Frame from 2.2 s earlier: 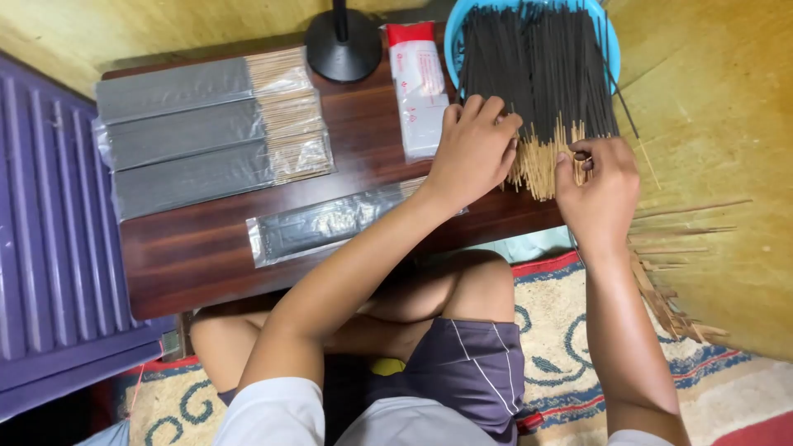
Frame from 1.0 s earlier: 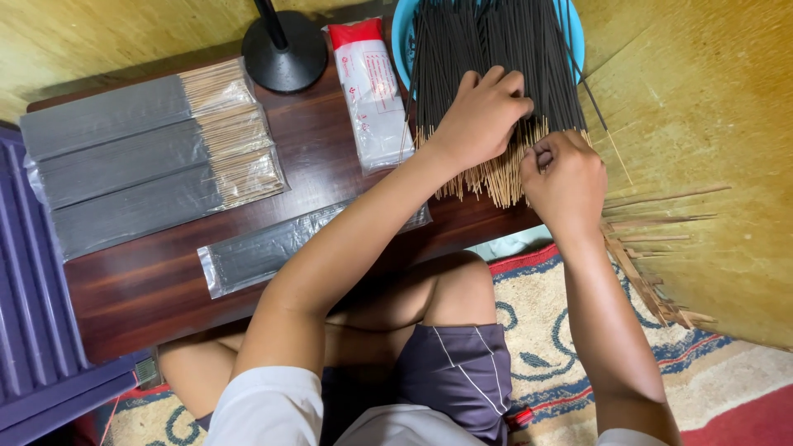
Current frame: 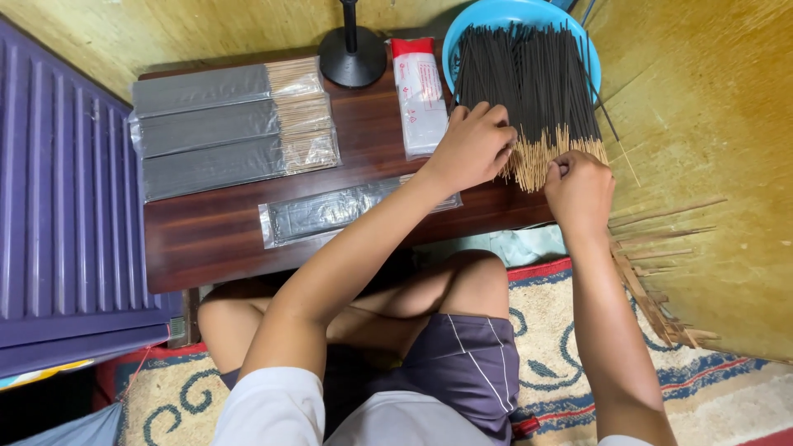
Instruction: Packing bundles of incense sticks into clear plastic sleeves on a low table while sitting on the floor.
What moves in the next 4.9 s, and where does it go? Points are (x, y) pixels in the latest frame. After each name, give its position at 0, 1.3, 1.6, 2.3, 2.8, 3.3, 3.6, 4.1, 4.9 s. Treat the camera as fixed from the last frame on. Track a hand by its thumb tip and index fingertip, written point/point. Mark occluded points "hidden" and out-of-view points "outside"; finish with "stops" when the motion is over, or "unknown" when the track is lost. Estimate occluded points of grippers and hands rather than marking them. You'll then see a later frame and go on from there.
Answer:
black incense stick with bamboo end: hidden (389, 231) (407, 210) (386, 214) (379, 212) (380, 213) (378, 214) (372, 217) (346, 223)
left hand: (507, 152)/(506, 145) (334, 261)/(333, 253) (283, 262)/(279, 244) (324, 221)/(331, 216) (326, 220)/(332, 215) (327, 221)/(333, 216) (327, 222)/(333, 217) (329, 225)/(334, 217) (337, 229)/(343, 219)
right hand: (554, 168)/(559, 168) (408, 221)/(403, 223) (447, 199)/(442, 197) (411, 197)/(413, 212) (407, 198)/(411, 206) (406, 198)/(412, 208) (404, 198)/(409, 211) stops

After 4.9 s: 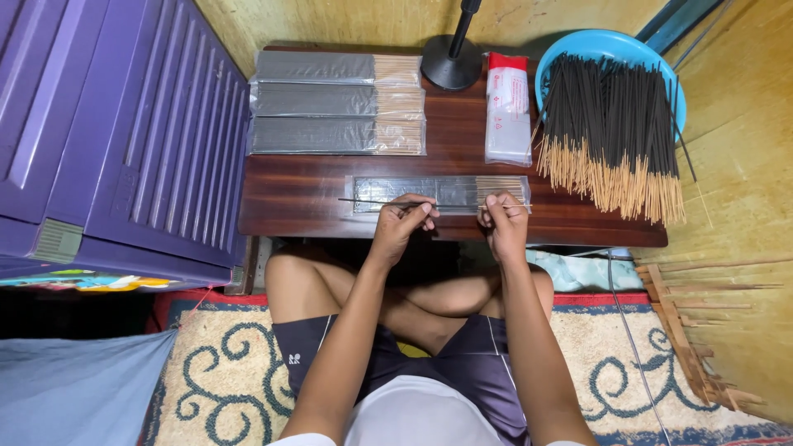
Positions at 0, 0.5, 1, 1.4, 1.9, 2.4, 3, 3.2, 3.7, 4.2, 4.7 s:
black incense stick with bamboo end: (435, 204) (424, 204) (422, 204) (422, 205) (422, 206) (422, 205) (422, 204) (421, 200) (443, 217) (507, 232) (610, 256)
left hand: (430, 205)/(435, 199) (427, 203)/(432, 198) (427, 204)/(432, 198) (428, 204)/(433, 198) (428, 205)/(433, 199) (428, 205)/(433, 199) (423, 201)/(429, 199) (415, 198)/(419, 196) (441, 219)/(447, 215) (451, 227)/(457, 224) (437, 207)/(436, 187)
right hand: (490, 195)/(492, 212) (501, 197)/(495, 212) (504, 194)/(494, 210) (503, 194)/(494, 214) (496, 196)/(496, 214) (496, 197)/(496, 221) (511, 194)/(498, 221) (547, 197)/(528, 207) (467, 220)/(467, 219) (490, 238)/(495, 228) (577, 236)/(575, 230)

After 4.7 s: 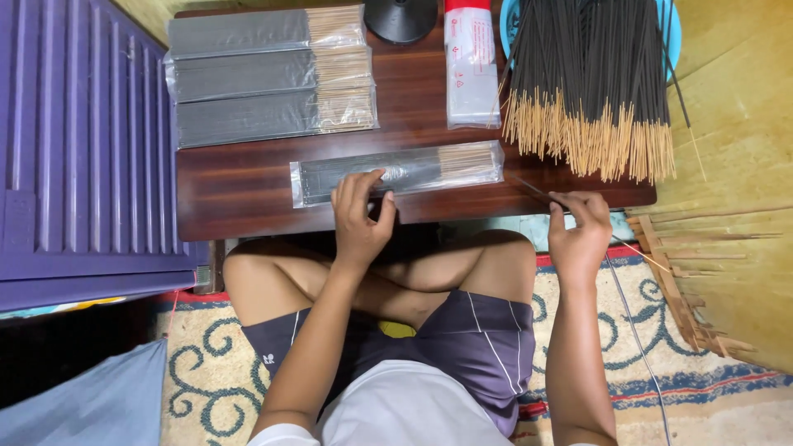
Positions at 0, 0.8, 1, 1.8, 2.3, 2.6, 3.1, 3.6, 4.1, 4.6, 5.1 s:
black incense stick with bamboo end: (590, 224) (577, 196) (579, 185) (566, 192) (552, 192) (551, 191) (535, 192) (516, 191) (499, 191) (487, 190) (467, 192)
left hand: (390, 191)/(385, 169) (382, 187)/(387, 175) (384, 187)/(388, 176) (397, 196)/(394, 178) (397, 198)/(393, 179) (395, 199)/(393, 179) (393, 198)/(399, 183) (399, 201)/(407, 183) (397, 202)/(401, 173) (401, 201)/(399, 167) (402, 200)/(399, 166)
right hand: (554, 202)/(551, 197) (533, 191)/(528, 186) (533, 188)/(526, 184) (534, 196)/(527, 194) (523, 197)/(517, 193) (522, 195)/(524, 189) (514, 193)/(513, 192) (527, 193)/(526, 191) (536, 193)/(533, 189) (537, 194)/(530, 192) (541, 209)/(552, 189)

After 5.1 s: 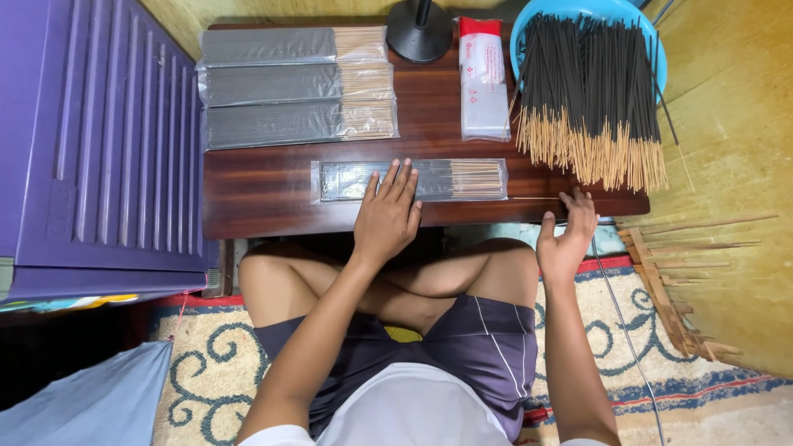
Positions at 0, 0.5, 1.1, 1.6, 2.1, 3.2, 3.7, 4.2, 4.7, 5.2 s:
black incense stick with bamboo end: (477, 198) (447, 198) hidden hidden hidden hidden hidden hidden hidden hidden
left hand: (418, 203)/(415, 171) (417, 203)/(415, 171) (418, 203)/(414, 171) (422, 204)/(414, 170) (423, 204)/(415, 170) (400, 197)/(401, 165) (369, 205)/(351, 176) (373, 187)/(363, 157) stops
right hand: (547, 214)/(558, 195) (510, 219)/(528, 196) (501, 221)/(516, 200) (476, 231)/(496, 206) (481, 224)/(505, 202) (434, 200)/(437, 171) (446, 209)/(469, 170) (393, 200)/(396, 163) (465, 200)/(488, 167) (402, 205)/(416, 165)

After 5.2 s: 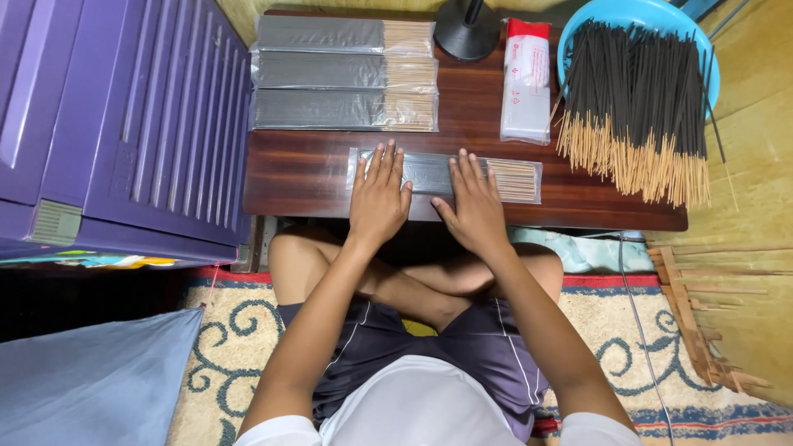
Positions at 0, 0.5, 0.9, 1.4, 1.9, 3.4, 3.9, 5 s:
left hand: (409, 182)/(400, 150) (412, 185)/(401, 153) (412, 190)/(405, 158) (413, 192)/(408, 159) (414, 193)/(409, 160) (608, 154)/(605, 148) (606, 151)/(603, 146) (398, 175)/(413, 178)
right hand: (434, 200)/(451, 162) (480, 198)/(510, 165) (437, 200)/(456, 162) (437, 202)/(468, 159) (454, 203)/(482, 161) (615, 162)/(631, 164) (628, 165)/(637, 172) (526, 217)/(526, 217)

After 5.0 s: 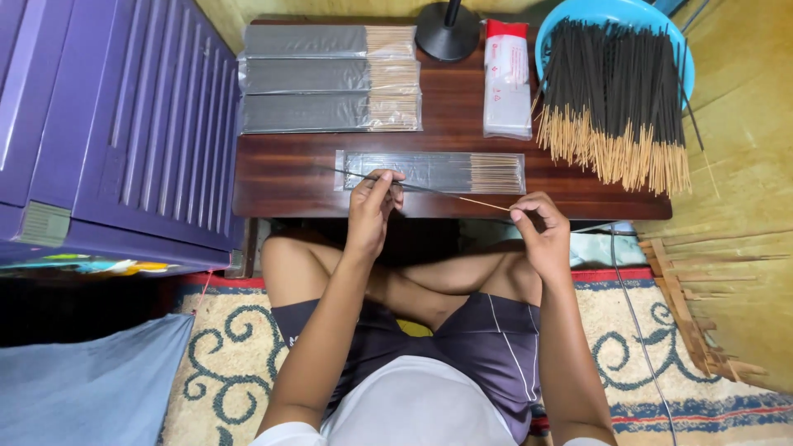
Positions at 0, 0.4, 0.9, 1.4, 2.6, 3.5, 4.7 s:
black incense stick with bamboo end: (424, 190) (435, 177) (444, 175) (447, 175) (447, 175) (440, 172) (603, 218)
left hand: (388, 173)/(403, 176) (403, 166)/(415, 168) (397, 169)/(407, 168) (399, 169)/(408, 167) (397, 170)/(407, 168) (398, 165)/(408, 164) (449, 171)/(446, 159)
right hand: (512, 211)/(512, 211) (502, 173)/(496, 174) (510, 168)/(509, 182) (512, 174)/(512, 187) (516, 174)/(510, 189) (537, 188)/(520, 202) (573, 203)/(573, 197)

